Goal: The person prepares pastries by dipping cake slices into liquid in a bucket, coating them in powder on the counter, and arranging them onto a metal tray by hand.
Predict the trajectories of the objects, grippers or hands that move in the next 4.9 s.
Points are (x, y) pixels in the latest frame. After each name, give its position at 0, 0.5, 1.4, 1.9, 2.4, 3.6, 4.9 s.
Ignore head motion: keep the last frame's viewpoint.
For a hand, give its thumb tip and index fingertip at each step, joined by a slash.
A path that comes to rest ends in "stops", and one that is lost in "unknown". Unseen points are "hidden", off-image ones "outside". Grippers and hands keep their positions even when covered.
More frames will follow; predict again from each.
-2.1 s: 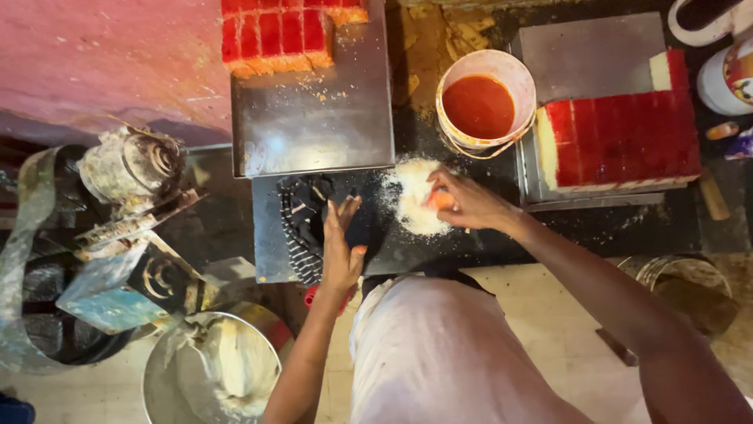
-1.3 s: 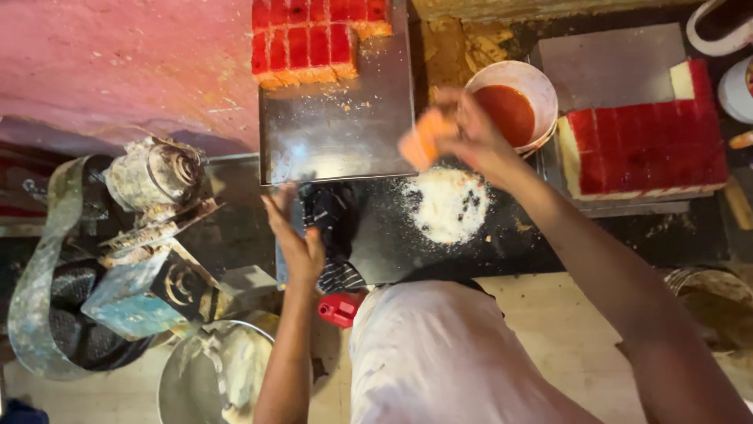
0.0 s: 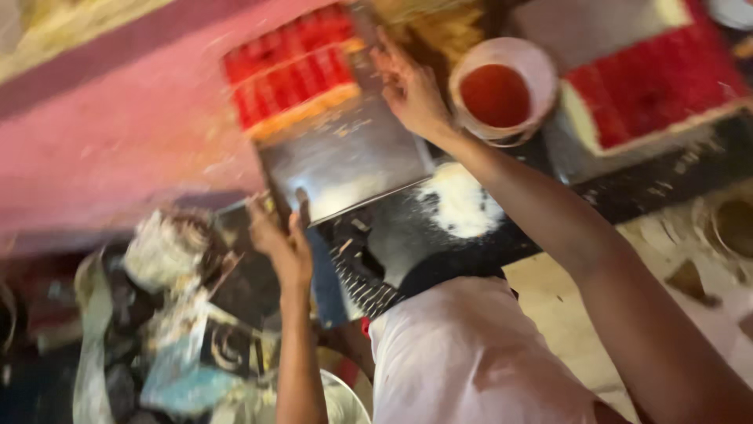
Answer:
red-topped cake slice: (680, 12) (643, 41) (573, 97) (523, 92) (520, 98) (542, 86) (487, 176)
left hand: (297, 214)/(249, 198) (452, 203)/(439, 171) (530, 122)/(521, 102) (486, 171)/(453, 159) (480, 155)/(450, 135) (473, 199)/(430, 192) (440, 231)/(419, 196)

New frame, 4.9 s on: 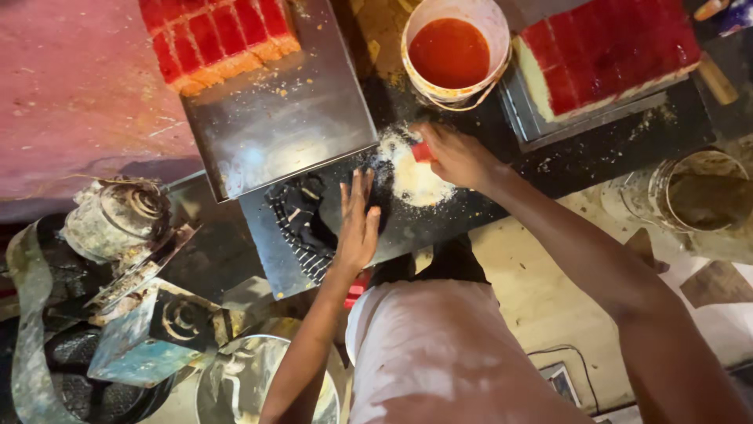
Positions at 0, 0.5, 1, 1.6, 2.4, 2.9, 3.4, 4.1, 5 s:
red-topped cake slice: (422, 151) (423, 161) (424, 169) (410, 184) (344, 85) (295, 46) (285, 22) (289, 26) (309, 11)
red-topped cake slice: (535, 47) (535, 47) (535, 47) (535, 47) (535, 47) (535, 47) (535, 47) (535, 47) (500, 70)
left hand: (376, 209)/(355, 172) (356, 231)/(326, 196) (367, 235)/(325, 212) (353, 253)/(299, 242) (227, 202)/(157, 202) (244, 196)/(182, 186) (235, 201)/(184, 186) (227, 204)/(170, 198) (404, 181)/(388, 151)
right hand: (433, 161)/(416, 126) (436, 171)/(417, 134) (425, 173)/(420, 142) (415, 185)/(413, 143) (359, 94)/(369, 42) (317, 77)/(320, 10) (322, 47)/outside outside (494, 101)/(493, 57)

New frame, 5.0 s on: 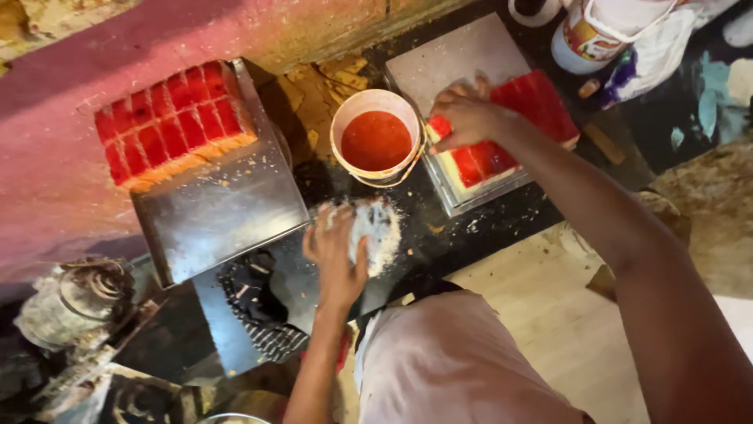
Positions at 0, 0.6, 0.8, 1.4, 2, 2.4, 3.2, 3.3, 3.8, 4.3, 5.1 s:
red-topped cake slice: (440, 127) (457, 121) (456, 121) (459, 66) (395, 129) (380, 127) (409, 94) (406, 94) (398, 121) (388, 131) (389, 172)
left hand: (359, 237)/(340, 212) (374, 179)/(374, 176) (370, 180)/(369, 168) (380, 220)/(342, 217) (367, 249)/(341, 230) (353, 241)/(331, 216) (397, 115)/(341, 77) (396, 115)/(338, 87) (384, 203)/(331, 187) (355, 234)/(315, 215) (337, 244)/(316, 212)
right hand: (437, 155)/(433, 117) (440, 120)/(442, 107) (436, 113)/(436, 98) (440, 97)/(439, 22) (390, 132)/(377, 95) (382, 136)/(370, 102) (404, 107)/(408, 50) (408, 130)/(401, 66) (404, 134)/(387, 88) (397, 146)/(376, 112) (398, 177)/(406, 139)

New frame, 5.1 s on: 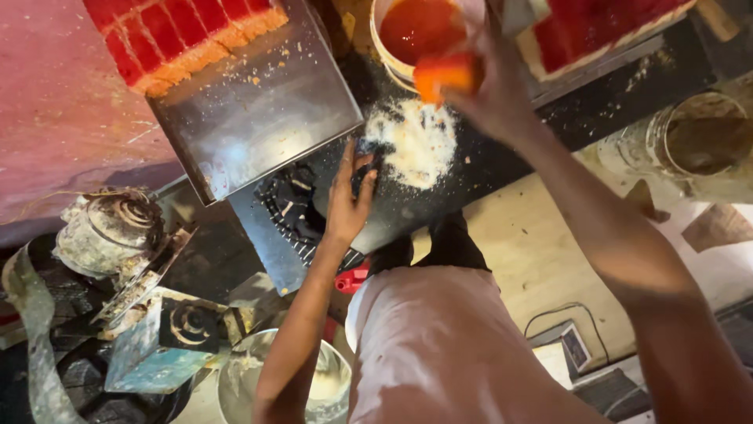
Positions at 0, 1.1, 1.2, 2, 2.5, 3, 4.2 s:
red-topped cake slice: (446, 77) (428, 153) (427, 157) (273, 120) (170, 109) (172, 106) (200, 90)
red-topped cake slice: outside outside outside outside outside outside (535, 14)
left hand: (373, 172)/(348, 136) (360, 182)/(315, 155) (356, 183)/(307, 159) (215, 183)/(176, 179) (232, 182)/(231, 172) (232, 183)/(227, 169) (419, 138)/(397, 97)
right hand: (444, 90)/(457, 41) (433, 172)/(414, 120) (435, 171)/(420, 118) (283, 138)/(279, 76) (215, 133)/(169, 68) (210, 128)/(171, 56) (523, 31)/(533, 2)

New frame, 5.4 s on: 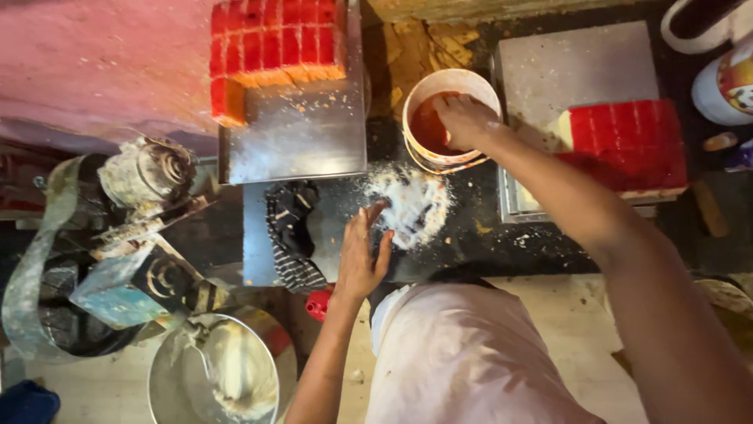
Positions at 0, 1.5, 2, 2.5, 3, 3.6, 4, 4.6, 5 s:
red-topped cake slice: hidden (443, 141) (435, 121) (442, 107) (391, 198) (397, 205) (398, 200) (350, 200) (252, 102)
left hand: (389, 235)/(359, 205) (415, 162)/(369, 125) (427, 202)/(385, 186) (406, 229)/(408, 192) (338, 237)/(319, 199) (353, 238)/(324, 205) (350, 243)/(312, 218) (257, 225)/(204, 209) (226, 179)/(172, 159)
right hand: (444, 143)/(434, 98) (448, 145)/(435, 107) (433, 131)/(439, 96) (438, 121)/(460, 79) (397, 211)/(386, 180) (398, 221)/(394, 184) (394, 211)/(397, 175) (348, 205)/(343, 152) (249, 121)/(250, 72)

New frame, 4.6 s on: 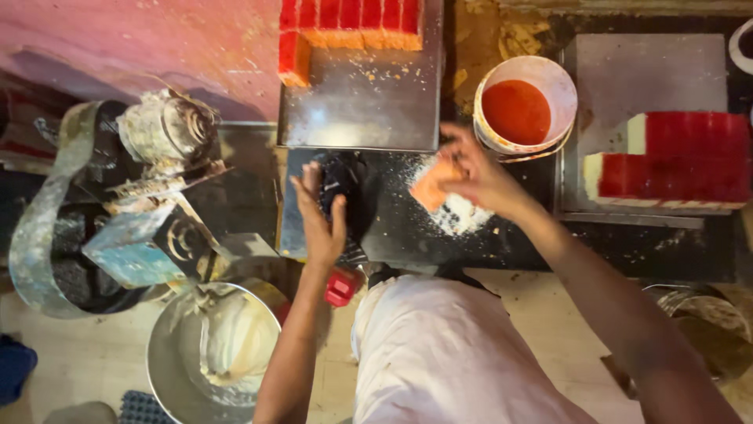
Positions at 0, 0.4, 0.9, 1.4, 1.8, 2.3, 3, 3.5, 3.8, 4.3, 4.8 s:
red-topped cake slice: (437, 184) (343, 67) (329, 57) (331, 57) (323, 63) stops
red-topped cake slice: (649, 134) (649, 134) (649, 134) (649, 134) (649, 134) (649, 136) (580, 115) (541, 117) (543, 113) (571, 112) (538, 115)
left hand: (341, 196)/(292, 172) (310, 144)/(257, 115) (307, 145)/(311, 140) (309, 142)/(309, 130) (362, 162)/(343, 121) (498, 202)/(498, 161) (487, 225)/(471, 193) (447, 216)/(427, 183) (453, 207)/(438, 169) (549, 132)/(525, 68) (551, 113)/(500, 61)
right hand: (438, 189)/(439, 133) (336, 87)/(353, 34) (337, 82)/(352, 23) (340, 106)/(348, 46) (585, 59)/(582, 46) (639, 140)/(649, 125) (593, 113)/(581, 71) (536, 130)/(543, 87) (547, 114)/(550, 84) (577, 114)/(591, 70) (532, 133)/(544, 84)

